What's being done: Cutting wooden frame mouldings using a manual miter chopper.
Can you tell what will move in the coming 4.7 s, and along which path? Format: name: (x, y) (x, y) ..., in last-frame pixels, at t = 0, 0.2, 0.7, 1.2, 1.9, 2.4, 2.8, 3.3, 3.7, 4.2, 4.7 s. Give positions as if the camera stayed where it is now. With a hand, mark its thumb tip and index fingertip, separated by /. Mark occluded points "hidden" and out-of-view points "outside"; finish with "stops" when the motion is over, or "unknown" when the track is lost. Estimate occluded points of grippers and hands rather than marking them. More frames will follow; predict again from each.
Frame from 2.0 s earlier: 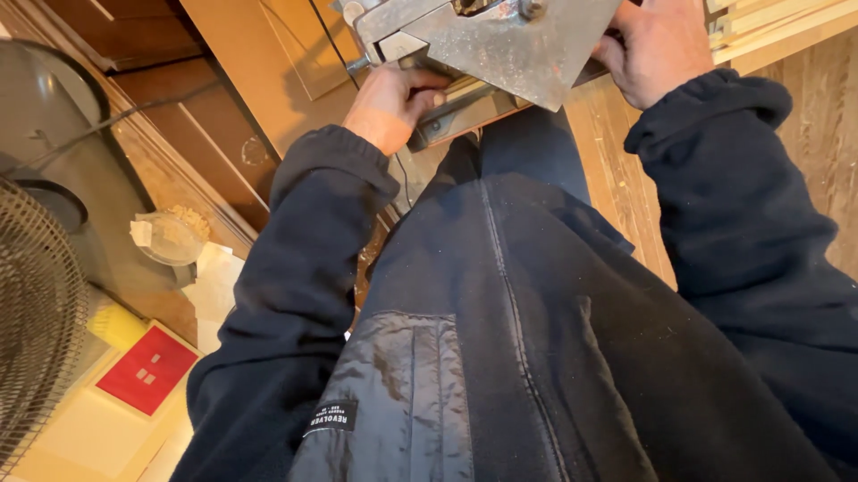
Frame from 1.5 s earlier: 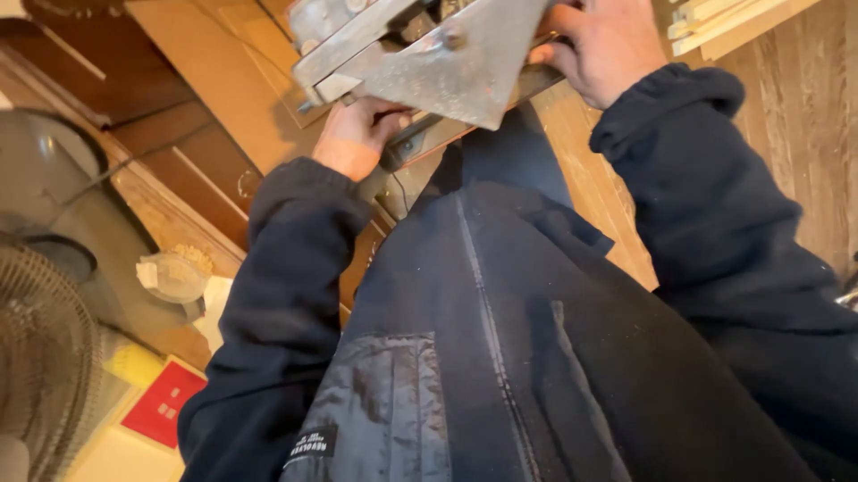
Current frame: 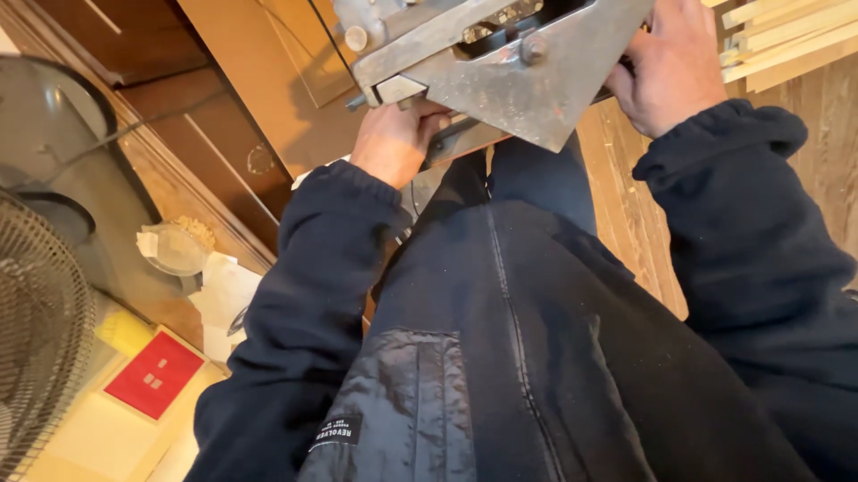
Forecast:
pale wooden moulding strip: (453, 119) (451, 121) (376, 136) (393, 80) (379, 80) (375, 62) (377, 68) (363, 69) (352, 74) (482, 63) (475, 87)
pale wooden moulding strip: (459, 126) (459, 127) (487, 94) (525, 35) (530, 27) (531, 9) (530, 16) (529, 13) (532, 10) (578, 25) (494, 84)
long wooden moulding stock: (716, 3) outside outside outside outside outside outside outside outside outside outside
left hand: (437, 121)/(443, 114) (442, 122)/(449, 113) (441, 112)/(446, 99) (460, 52)/(462, 31) (466, 41)/(470, 25) (468, 21)/(484, 10) (476, 42)/(483, 29) (476, 39)/(486, 23) (477, 25)/(485, 12) (454, 68)/(457, 57) (448, 93)/(453, 82)
right hand: (607, 70)/(609, 49) (609, 66)/(611, 47) (634, 54)/(627, 28) outside outside outside outside outside outside (635, 13)/outside (623, 40)/(620, 9)

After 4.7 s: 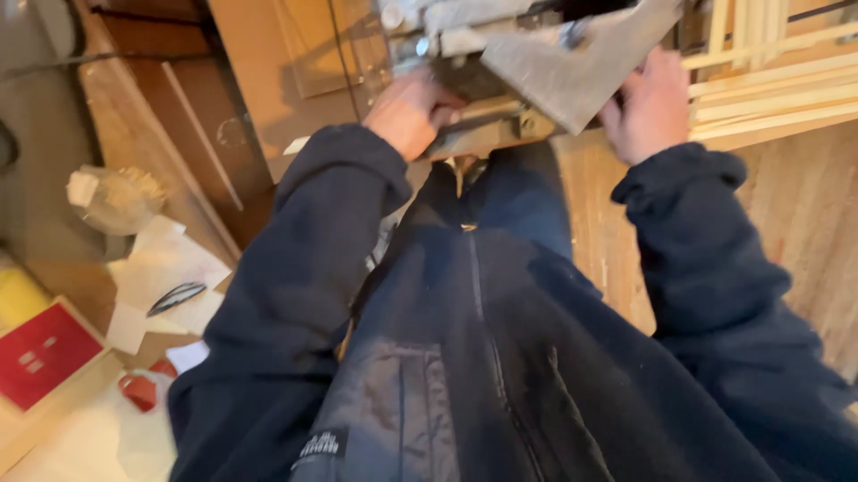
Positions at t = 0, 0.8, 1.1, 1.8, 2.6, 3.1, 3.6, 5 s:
long wooden moulding stock: (764, 47) (707, 51) (733, 44) (785, 29) outside hidden hidden hidden
left hand: (454, 108)/(459, 100) (455, 106)/(458, 96) (458, 107)/(461, 95) (465, 101)/(480, 85) (567, 96)/(581, 86) (583, 95)/(596, 84) (547, 90)/(559, 78) (481, 104)/(486, 92)
right hand: (601, 98)/(604, 73) (603, 89)/(613, 63) (599, 80)/(608, 61) (623, 81)/(633, 55) outside unknown

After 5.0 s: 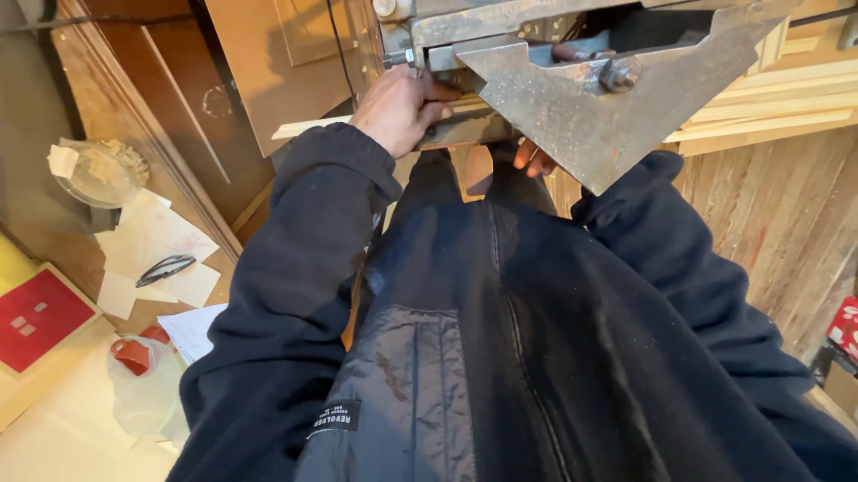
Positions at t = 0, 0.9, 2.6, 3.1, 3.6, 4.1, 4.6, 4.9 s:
pale wooden moulding strip: (453, 104) (457, 109) (439, 93) (445, 85) (411, 96) (459, 114) stops
pale wooden moulding strip: (466, 108) (471, 114) (446, 95) (452, 87) (418, 97) (462, 120) stops
small wooden block: hidden (541, 200) (493, 129) (496, 121) (505, 131) (484, 149) stops
right hand: (563, 73)/(514, 116) (529, 186)/(518, 162) (511, 140)/(492, 106) (520, 134)/(498, 94) (513, 144)/(508, 90) (497, 157)/(502, 100) (501, 119)/(500, 86) (504, 126)/(500, 83)

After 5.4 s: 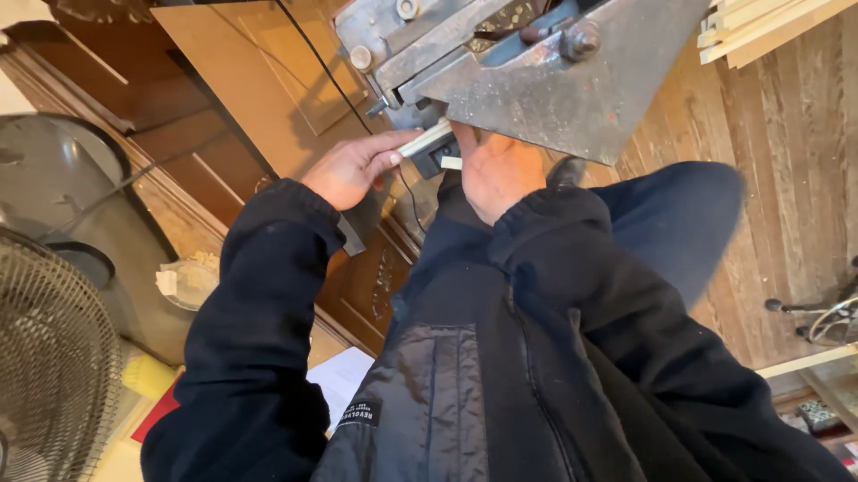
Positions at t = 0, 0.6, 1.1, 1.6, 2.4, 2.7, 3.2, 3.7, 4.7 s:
pale wooden moulding strip: (426, 139) (424, 137) (423, 142) (417, 146) (417, 145) (414, 145) (410, 149) (385, 165) (533, 305)
pale wooden moulding strip: (429, 143) (426, 142) (425, 148) (419, 150) (419, 148) (415, 149) (411, 153) (387, 170) (549, 311)
small wooden block: (452, 163) (450, 161) (452, 165) (452, 165) (453, 167) (451, 166) hidden hidden (644, 295)
left hand: (398, 152)/(418, 130) (396, 153)/(417, 132) (394, 156)/(414, 136) (376, 168)/(398, 146) (377, 167)/(397, 145) (377, 168)/(398, 148) (375, 166)/(393, 141) (345, 192)/(367, 168) (494, 351)/(518, 315)
right hand: (469, 145)/(458, 106) (472, 152)/(458, 106) (474, 158)/(455, 111) (474, 158)/(455, 112) (477, 159)/(456, 111) (474, 157)/(454, 114) (466, 154)/(450, 110) (450, 161)/(430, 127) (646, 300)/(645, 291)

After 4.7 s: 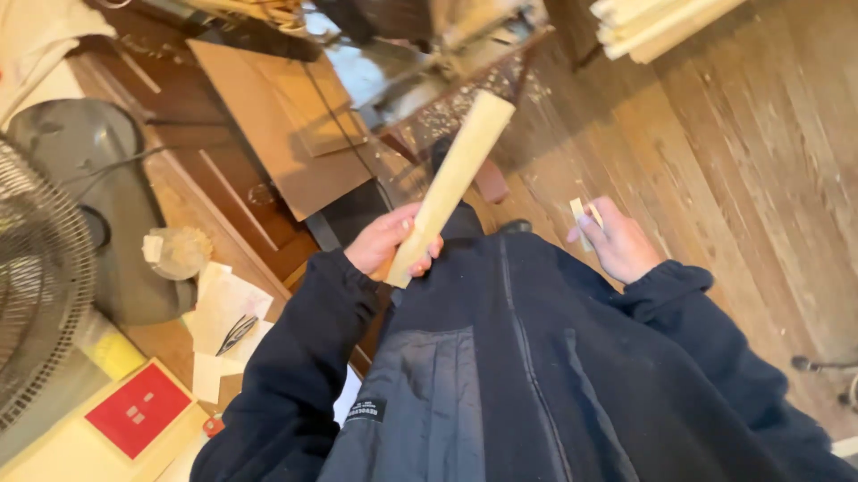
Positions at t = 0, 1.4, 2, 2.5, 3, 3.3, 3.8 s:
pale wooden moulding strip: (449, 187) (697, 165) (618, 60) (679, 47) (687, 17) outside outside
pale wooden moulding strip: (456, 181) (719, 155) (850, 35) outside outside stops
small wooden block: (582, 218) (808, 166) (845, 52) outside outside (757, 12) (744, 47)
left hand: (405, 221)/(443, 211) (673, 167)/(676, 159) (583, 116)/(574, 99) (667, 106)/(650, 100) (672, 84)/(661, 75) (673, 47)/(669, 25) (690, 11)/(677, 10)
right hand: (582, 220)/(585, 217) (725, 171)/(719, 154) (810, 46)/(812, 56) outside outside (741, 15)/(724, 28) (721, 69)/(705, 59)

